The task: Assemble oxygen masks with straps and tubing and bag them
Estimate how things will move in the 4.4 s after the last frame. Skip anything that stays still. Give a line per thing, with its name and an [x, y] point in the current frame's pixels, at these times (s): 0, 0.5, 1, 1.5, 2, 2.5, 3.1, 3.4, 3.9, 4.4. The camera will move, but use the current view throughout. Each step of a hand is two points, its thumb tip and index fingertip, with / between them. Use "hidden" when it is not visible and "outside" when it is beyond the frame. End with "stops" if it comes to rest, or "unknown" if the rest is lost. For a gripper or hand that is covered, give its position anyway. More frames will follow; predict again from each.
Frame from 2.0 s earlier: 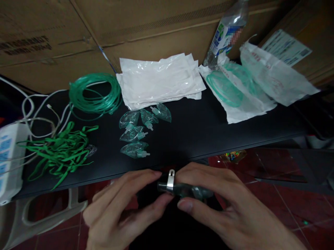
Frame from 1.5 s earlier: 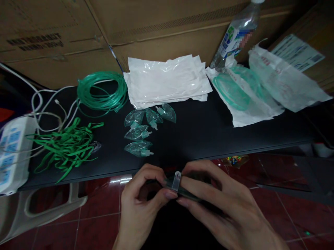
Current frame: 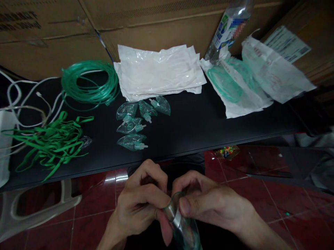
clear green oxygen mask with metal nose clip: [184, 226] [174, 215] [176, 218] [179, 218] [178, 217] [180, 217] [178, 215] [183, 176] [187, 168] [190, 169]
left hand: [173, 210]/[169, 214] [166, 202]/[166, 207] [170, 204]/[166, 221] [172, 205]/[169, 220] [170, 205]/[170, 216] [174, 203]/[171, 215] [170, 213]/[174, 219] [171, 172]/[174, 179] [171, 166]/[180, 166] [177, 169]/[183, 169]
right hand: [181, 208]/[176, 204] [177, 192]/[166, 208] [172, 204]/[169, 201] [174, 208]/[172, 204] [180, 207]/[175, 211] [181, 208]/[175, 208] [181, 201]/[178, 215] [184, 171]/[178, 159] [177, 174]/[176, 158] [181, 176]/[179, 160]

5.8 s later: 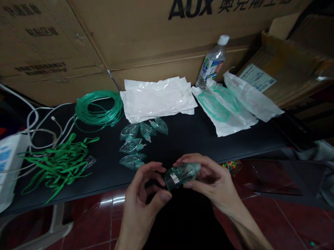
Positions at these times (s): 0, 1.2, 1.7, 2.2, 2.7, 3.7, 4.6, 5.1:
clear green oxygen mask with metal nose clip: [182, 176] [191, 141] [192, 138] [192, 138] [192, 139] [193, 136] [196, 139] [196, 139]
coiled green oxygen tube: hidden hidden [98, 109] [84, 95] [94, 108] [74, 87] [81, 34] [157, 92]
left hand: [167, 188]/[164, 170] [108, 131]/[111, 131] [82, 107]/[73, 103] [32, 65]/[37, 70] [76, 108]/[71, 106] [32, 55]/[36, 56] unknown
right hand: [182, 186]/[184, 164] [191, 146]/[187, 138] [194, 139]/[188, 135] [194, 138]/[188, 134] [195, 138]/[189, 135] [188, 143]/[190, 132] [140, 80]/[154, 80] [211, 77]/[184, 83]

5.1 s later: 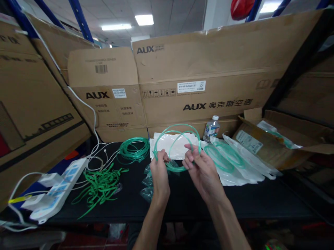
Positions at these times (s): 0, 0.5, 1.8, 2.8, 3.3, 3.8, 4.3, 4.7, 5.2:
clear green oxygen mask with metal nose clip: [202, 181] [202, 181] [202, 181] [196, 174] [197, 181] [198, 183] [198, 183] [194, 179] [190, 171]
coiled green oxygen tube: [177, 147] [181, 168] [200, 180] [199, 179] [201, 181] [199, 180] [200, 181] [201, 181] [206, 180]
left hand: [164, 149]/[163, 158] [166, 164]/[165, 165] [195, 191]/[196, 194] [201, 179]/[196, 164] [201, 186]/[195, 175] [203, 187]/[198, 176] [203, 189]/[201, 177] [199, 187]/[195, 176] [196, 177]/[194, 169]
right hand: [193, 148]/[187, 146] [197, 167]/[191, 167] [208, 193]/[207, 190] [213, 186]/[216, 189] [215, 188]/[223, 183] [213, 192]/[213, 184] [216, 192]/[214, 187] [212, 187]/[213, 184] [206, 184]/[204, 178]

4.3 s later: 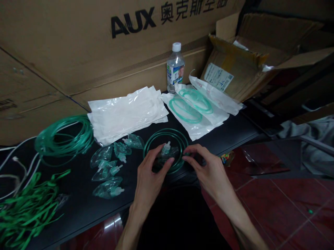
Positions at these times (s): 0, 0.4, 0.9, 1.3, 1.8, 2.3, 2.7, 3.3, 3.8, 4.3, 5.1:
clear green oxygen mask with metal nose clip: [164, 154] [156, 156] [146, 150] [142, 157] [144, 157] [145, 155] [146, 155] [146, 151] [144, 152] [153, 156] [153, 165]
coiled green oxygen tube: [166, 151] [167, 152] [171, 151] [172, 155] [172, 155] [172, 155] [171, 157] [170, 158] [168, 156] [171, 155] [171, 161]
left hand: [171, 159]/[166, 145] [163, 162]/[158, 149] [156, 155]/[154, 142] [155, 162]/[156, 151] [158, 158]/[158, 157] [157, 155]/[159, 154] [157, 156]/[159, 154] [158, 152]/[157, 152] [154, 148]/[153, 146] [153, 170]/[143, 153] [151, 161]/[139, 149]
right hand: [184, 156]/[182, 152] [180, 153]/[181, 149] [172, 155]/[168, 150] [165, 160]/[162, 156] [163, 160]/[160, 158] [163, 157]/[159, 156] [162, 157]/[157, 157] [161, 155]/[156, 154] [174, 152]/[171, 147] [181, 156]/[189, 150] [188, 145]/[184, 143]

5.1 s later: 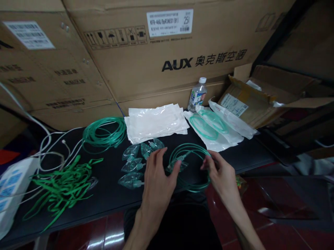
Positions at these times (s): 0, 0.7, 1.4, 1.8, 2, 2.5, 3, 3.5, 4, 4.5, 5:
clear green oxygen mask with metal nose clip: [176, 165] [181, 172] [187, 182] [192, 187] [194, 184] [198, 171] [197, 166] [199, 165] [198, 167] [206, 175] [218, 189]
coiled green oxygen tube: [189, 167] [195, 179] [206, 183] [201, 182] [198, 176] [201, 175] [196, 174] [197, 173] [198, 176] [206, 182] [219, 198]
white and clear packaging pouch: [157, 122] [157, 122] [157, 122] [157, 122] [157, 122] [157, 122] [157, 122] [157, 122] [157, 122] [155, 123] [166, 124]
left hand: [175, 161]/[167, 150] [190, 160]/[192, 156] [204, 156]/[207, 164] [194, 155]/[193, 163] [192, 154]/[192, 161] [193, 147]/[193, 154] unknown
right hand: [208, 155]/[202, 154] [208, 174]/[216, 181] [223, 174]/[208, 178] [195, 181]/[194, 181] [192, 177]/[189, 174] [194, 171]/[189, 165] [189, 167]/[184, 156] [185, 174]/[188, 161] [187, 172]/[185, 161] [195, 180]/[192, 167] [207, 199]/[201, 178]

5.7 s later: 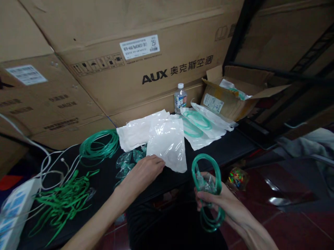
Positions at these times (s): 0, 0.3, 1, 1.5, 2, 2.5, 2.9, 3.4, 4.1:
clear green oxygen mask with metal nose clip: [208, 184] [195, 184] [189, 181] [189, 171] [190, 161] [182, 149] [181, 153] [179, 158] [173, 156]
coiled green oxygen tube: [208, 192] [194, 188] [192, 195] [187, 187] [189, 169] [182, 148] [181, 159] [180, 162] [175, 157]
white and clear packaging pouch: [167, 142] [171, 145] [166, 144] [150, 157] [181, 145] [183, 146] [186, 155] [186, 160] [181, 159]
left hand: [163, 167]/[167, 169] [165, 164]/[168, 169] [175, 173]/[180, 167] [187, 174]/[190, 174] [188, 182]/[191, 182] [186, 184]/[189, 183] [177, 181]/[172, 164] [172, 179]/[174, 177] [174, 194]/[177, 192]
right hand: [196, 194]/[195, 178] [184, 196]/[178, 168] [180, 197]/[179, 168] [178, 193]/[173, 175] [181, 166]/[185, 149] [179, 141]/[183, 136] [179, 150]/[183, 141] [176, 166]/[183, 152] [179, 171]/[178, 170]

